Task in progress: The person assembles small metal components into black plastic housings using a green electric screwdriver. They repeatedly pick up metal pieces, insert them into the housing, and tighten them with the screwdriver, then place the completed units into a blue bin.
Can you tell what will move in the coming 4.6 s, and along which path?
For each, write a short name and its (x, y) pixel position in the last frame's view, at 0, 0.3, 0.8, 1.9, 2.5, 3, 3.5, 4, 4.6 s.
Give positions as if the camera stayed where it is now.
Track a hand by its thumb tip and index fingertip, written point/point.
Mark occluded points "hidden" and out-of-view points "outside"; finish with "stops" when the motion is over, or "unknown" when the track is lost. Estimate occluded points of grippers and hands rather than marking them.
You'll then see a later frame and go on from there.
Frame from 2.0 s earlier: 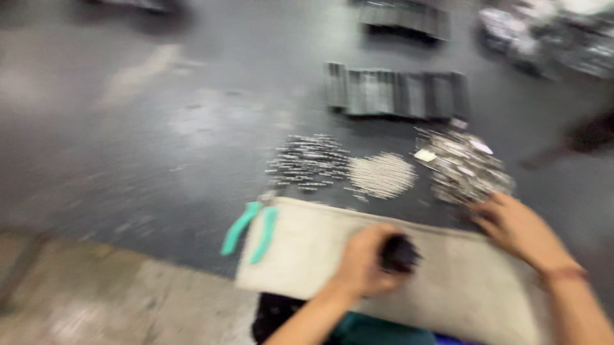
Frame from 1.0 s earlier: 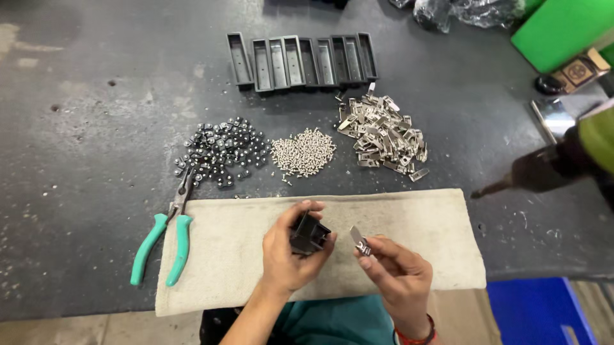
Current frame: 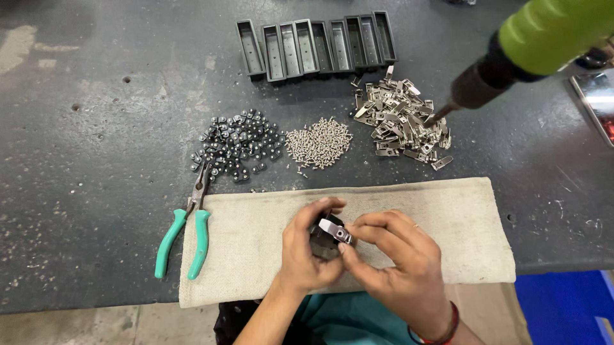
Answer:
black plastic housing: (324, 236) (331, 239) (343, 255) (340, 229) (332, 226) (331, 223) (334, 227) stops
green electric screwdriver: (537, 43) (537, 43) (537, 43) (537, 43) (537, 43) (537, 43) (537, 43) (537, 43) (528, 95)
silver metal spring clip: (335, 231) (336, 238) (348, 254) (347, 227) (338, 219) (336, 219) (339, 219) stops
small silver screw: hidden hidden hidden (362, 218) (338, 220) (337, 220) (339, 222) (340, 224) (344, 226)
left hand: (343, 241)/(327, 198) (367, 244)/(330, 204) (372, 251)/(346, 227) (369, 228)/(341, 198) (358, 228)/(330, 193) (358, 226)/(329, 192) (358, 230)/(334, 193) (361, 230)/(334, 193) (367, 227)/(335, 196)
right hand: (346, 248)/(355, 230) (341, 255)/(353, 237) (371, 183)/(367, 180) (369, 222)/(370, 207) (354, 239)/(343, 223) (354, 244)/(343, 224) (354, 244)/(343, 228) (356, 239)/(345, 223) (496, 85)/(510, 60)

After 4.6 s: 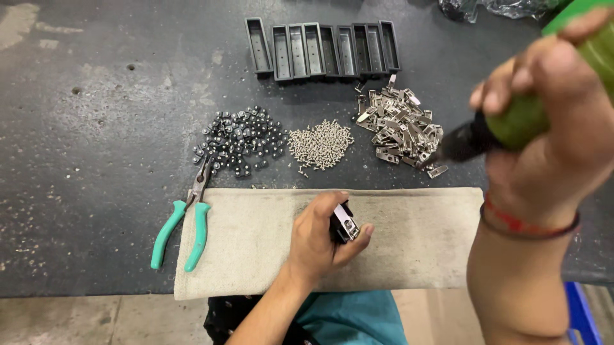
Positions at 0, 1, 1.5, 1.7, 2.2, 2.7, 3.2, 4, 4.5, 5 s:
black plastic housing: (341, 224) (339, 222) (339, 221) (335, 218) (333, 217) (330, 213) (329, 224) (348, 223) (339, 223) (342, 220)
green electric screwdriver: (532, 110) (490, 196) (473, 194) (454, 194) (430, 193) (440, 151) (595, 128) outside (520, 183) (500, 191)
silver metal spring clip: (346, 221) (345, 219) (345, 218) (341, 214) (339, 213) (337, 208) (290, 232) hidden hidden hidden
left hand: (370, 227)/(342, 194) (370, 225)/(339, 191) (369, 223)/(340, 191) (363, 221)/(337, 188) (357, 218)/(335, 188) (362, 215)/(333, 183) (335, 239)/(287, 198) (369, 231)/(348, 200) (362, 227)/(341, 199) (360, 227)/(341, 197)
right hand: (510, 98)/(523, 76) (479, 194)/(484, 178) (451, 194)/(465, 175) (434, 193)/(448, 168) (404, 195)/(427, 175) (405, 162)/(416, 133) (390, 223)/(376, 208) (608, 113)/outside (464, 197)/(468, 172) (459, 201)/(464, 177)

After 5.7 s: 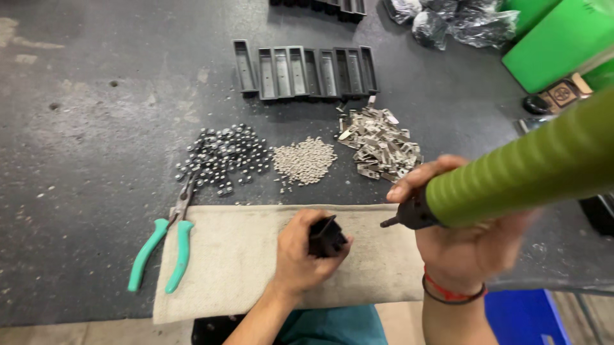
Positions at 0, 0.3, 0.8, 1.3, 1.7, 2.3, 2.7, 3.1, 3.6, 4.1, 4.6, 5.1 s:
green electric screwdriver: (504, 177) (564, 95) stops
silver metal spring clip: hidden hidden hidden (392, 236) (384, 235) (379, 241) (376, 247) (360, 234) (360, 241) (368, 227) stops
right hand: (524, 210)/(441, 171) (412, 170)/(408, 164) (397, 181)/(401, 180) (410, 252)/(404, 241) (386, 247)/(394, 243) (385, 250)/(393, 235) (380, 253)/(387, 238) (370, 256)/(371, 246) (364, 245)/(365, 235) (382, 254)/(382, 243) (441, 279)/(421, 284) (378, 232)/(383, 216)

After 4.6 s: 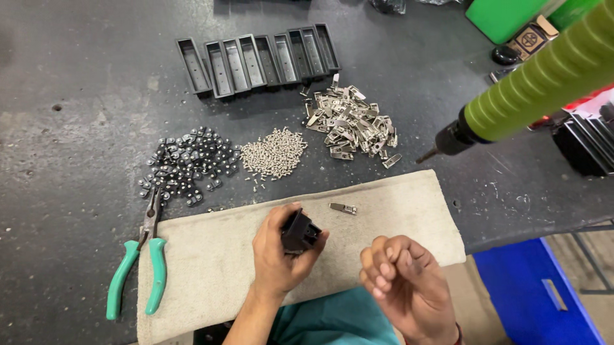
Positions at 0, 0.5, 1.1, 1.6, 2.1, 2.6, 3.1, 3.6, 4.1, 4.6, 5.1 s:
black plastic housing: (299, 234) (299, 233) (299, 233) (299, 233) (293, 235) (291, 239) (286, 244) (289, 242) (293, 237) (292, 242) (288, 244)
silver metal spring clip: (343, 208) (343, 208) (334, 224) (346, 216) (299, 228) (293, 232) (287, 241) (290, 239) (293, 232) (288, 236) (283, 240)
left hand: (326, 233)/(298, 205) (325, 234)/(296, 206) (325, 234)/(295, 206) (324, 235)/(293, 206) (314, 238)/(292, 205) (316, 239)/(295, 200) (317, 241)/(290, 213) (320, 240)/(291, 213) (324, 233)/(295, 206) (321, 240)/(293, 210) (316, 244)/(285, 215)
right hand: (411, 255)/(392, 264) (352, 215)/(355, 198) (348, 240)/(343, 229) (348, 230)/(351, 213) (306, 246)/(312, 225) (302, 246)/(308, 230) (316, 174)/(312, 167) (298, 166)/(298, 159) (308, 170)/(308, 166) (322, 250)/(311, 234) (327, 231)/(327, 220)

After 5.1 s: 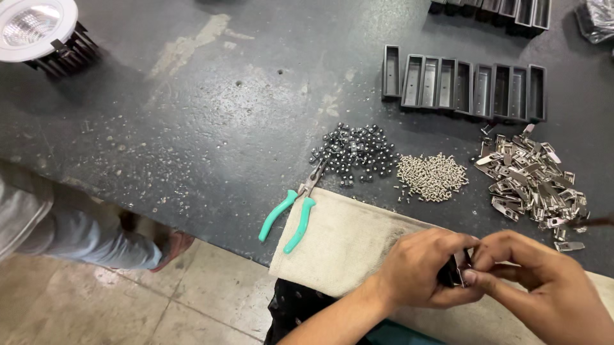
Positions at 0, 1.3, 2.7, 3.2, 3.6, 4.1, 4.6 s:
left hand: (483, 287)/(466, 242) (486, 279)/(478, 239) (486, 284)/(477, 240) (486, 282)/(477, 237) (486, 284)/(475, 240) (489, 283)/(479, 239) (496, 280)/(481, 239)
right hand: (478, 278)/(484, 268) (475, 271)/(480, 269) (485, 292)/(483, 273) (474, 277)/(479, 266) (478, 281)/(483, 267) (486, 279)/(492, 267) outside

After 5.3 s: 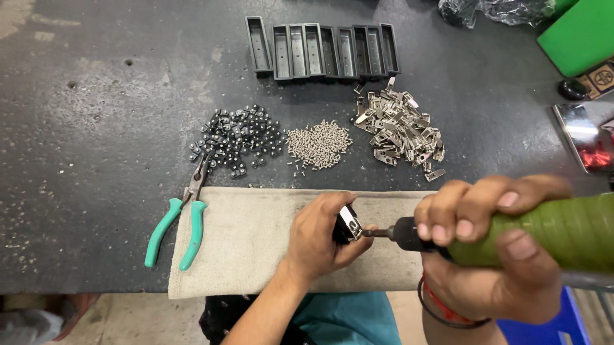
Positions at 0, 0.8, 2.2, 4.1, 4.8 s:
green electric screwdriver: (518, 233) (502, 224) (378, 186) (589, 257) (489, 232)
left hand: (374, 230)/(351, 194) (371, 230)/(349, 195) (367, 226)/(342, 192) (392, 238)/(358, 195) (373, 235)/(354, 206)
right hand: (526, 245)/(506, 220) (490, 231)/(482, 210) (406, 221)/(430, 190) outside outside/(603, 222)

